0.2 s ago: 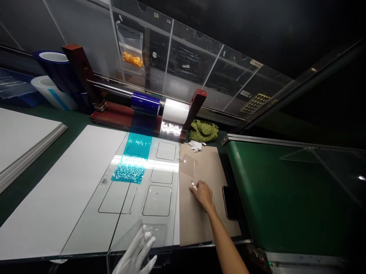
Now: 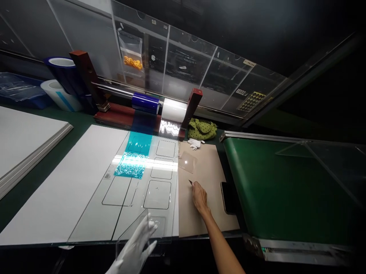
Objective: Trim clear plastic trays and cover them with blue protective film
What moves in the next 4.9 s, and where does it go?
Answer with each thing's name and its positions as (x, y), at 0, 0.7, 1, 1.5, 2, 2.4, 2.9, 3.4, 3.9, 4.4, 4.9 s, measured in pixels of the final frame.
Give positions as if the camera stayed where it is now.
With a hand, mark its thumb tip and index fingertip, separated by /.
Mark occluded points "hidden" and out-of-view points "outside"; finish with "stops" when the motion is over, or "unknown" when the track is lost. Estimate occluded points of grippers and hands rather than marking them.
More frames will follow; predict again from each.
white craft knife: (192, 185) outside outside outside (207, 241) (201, 209) (206, 210) stops
clear plastic tray: (134, 232) outside outside outside outside outside outside (157, 196) stops

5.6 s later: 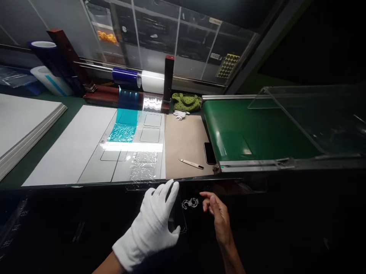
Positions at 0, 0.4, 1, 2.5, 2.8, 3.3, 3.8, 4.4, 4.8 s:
white craft knife: (192, 164) (192, 164) (192, 164) (192, 164) (185, 162) (182, 179) (191, 272) outside outside
clear plastic tray: (176, 217) (179, 228) (195, 228) (150, 231) (131, 232) (128, 231) outside outside outside
clear plastic sprue scrap: (190, 203) (197, 225) (211, 235) hidden hidden hidden hidden hidden hidden
left hand: (178, 223)/(178, 183) (188, 247)/(190, 204) (202, 254)/(202, 210) (148, 222)/(160, 213) (122, 221)/(143, 214) (133, 261)/(136, 201) outside/(186, 237) outside/(221, 257) outside/(225, 250)
right hand: (208, 195)/(198, 195) (202, 220)/(194, 224) (220, 222)/(209, 231) (234, 201)/(231, 202) (188, 168)/(188, 167) (181, 179)/(177, 185) outside outside outside

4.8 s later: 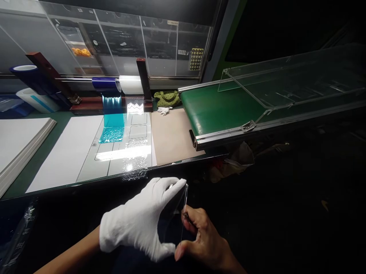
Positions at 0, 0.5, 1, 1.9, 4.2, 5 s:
white craft knife: (188, 218) (195, 203) (175, 144) (181, 148) stops
clear plastic tray: (176, 218) (168, 202) (139, 191) (132, 163) (140, 135) (140, 135)
tray covered in blue film: (112, 135) (112, 135) (112, 135) (112, 135) (112, 136) (107, 142)
blue protective film strip: (114, 120) (114, 120) (114, 120) (114, 120) (114, 120) (105, 119)
left hand: (175, 253)/(187, 182) (165, 222)/(167, 171) (140, 200)/(110, 176) (125, 155)/(103, 142) (105, 132)/(101, 129) (94, 134)/(93, 137)
right hand: (168, 266)/(186, 231) (180, 226)/(192, 209) (176, 147)/(173, 142) (131, 164)/(132, 140) (149, 148)/(151, 135) (113, 135)/(121, 135)

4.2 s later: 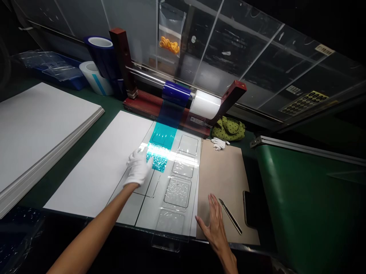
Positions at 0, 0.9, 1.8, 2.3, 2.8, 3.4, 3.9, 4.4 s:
white craft knife: (230, 216) (230, 216) (230, 216) (225, 206) (189, 206) (180, 205) (207, 216) (214, 232)
clear plastic tray with film: (171, 222) (171, 222) (171, 222) (171, 222) (171, 222) (171, 222) (171, 223) (146, 242)
tray covered in blue film: (156, 159) (150, 169) (125, 211) stops
blue protective film strip: (164, 135) (161, 141) (151, 158) (152, 151) stops
left hand: (154, 158)/(149, 148) (142, 162)/(139, 160) (103, 227)/(86, 242) (96, 248)/(93, 241) unknown
right hand: (200, 214)/(209, 195) (173, 194)/(175, 183) (117, 255)/(125, 257) (223, 211)/(223, 208) (190, 212)/(184, 210) (174, 213)/(170, 213) (203, 221)/(197, 220) (218, 242)/(211, 234)

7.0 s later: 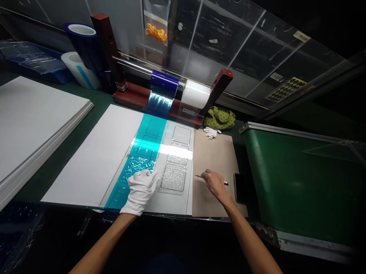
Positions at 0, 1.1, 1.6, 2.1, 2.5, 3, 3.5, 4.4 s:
white craft knife: (209, 179) (193, 202) (189, 204) (186, 202) (171, 193) (140, 187) (136, 187) (180, 207)
clear plastic tray: (173, 177) hidden (142, 142) (148, 145) stops
tray covered in blue film: (120, 196) (120, 196) (120, 196) (120, 196) (120, 196) (120, 196) (121, 201) (106, 201)
right hand: (206, 177)/(200, 178) (194, 204)/(192, 204) (188, 206)/(188, 206) (185, 204)/(185, 205) (171, 195)/(168, 188) (135, 186)/(126, 183) (129, 187)/(123, 184) (184, 209)/(176, 201)

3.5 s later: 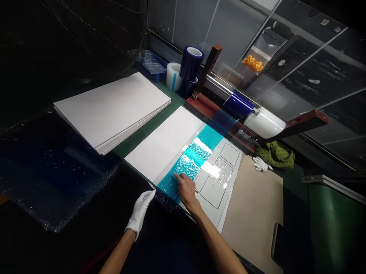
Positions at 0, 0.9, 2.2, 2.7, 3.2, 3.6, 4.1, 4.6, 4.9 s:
white craft knife: (184, 182) (219, 223) (195, 157) (209, 169) (205, 190) (198, 189) (207, 194) stops
clear plastic tray with film: (187, 167) (187, 167) (187, 167) (187, 167) (187, 169) (186, 170) (176, 170) (150, 158) (150, 159)
tray covered in blue film: (170, 187) (164, 181) (148, 159) stops
left hand: (153, 191)/(154, 192) (150, 186)/(149, 182) (183, 159)/(182, 153) (183, 159)/(182, 154) unknown
right hand: (180, 179)/(174, 174) (224, 227)/(215, 214) (194, 156)/(187, 152) (207, 168)/(199, 163) (209, 193)/(205, 190) (199, 192)/(199, 190) (208, 198)/(208, 197) (208, 198)/(208, 198) (210, 197)/(211, 198)

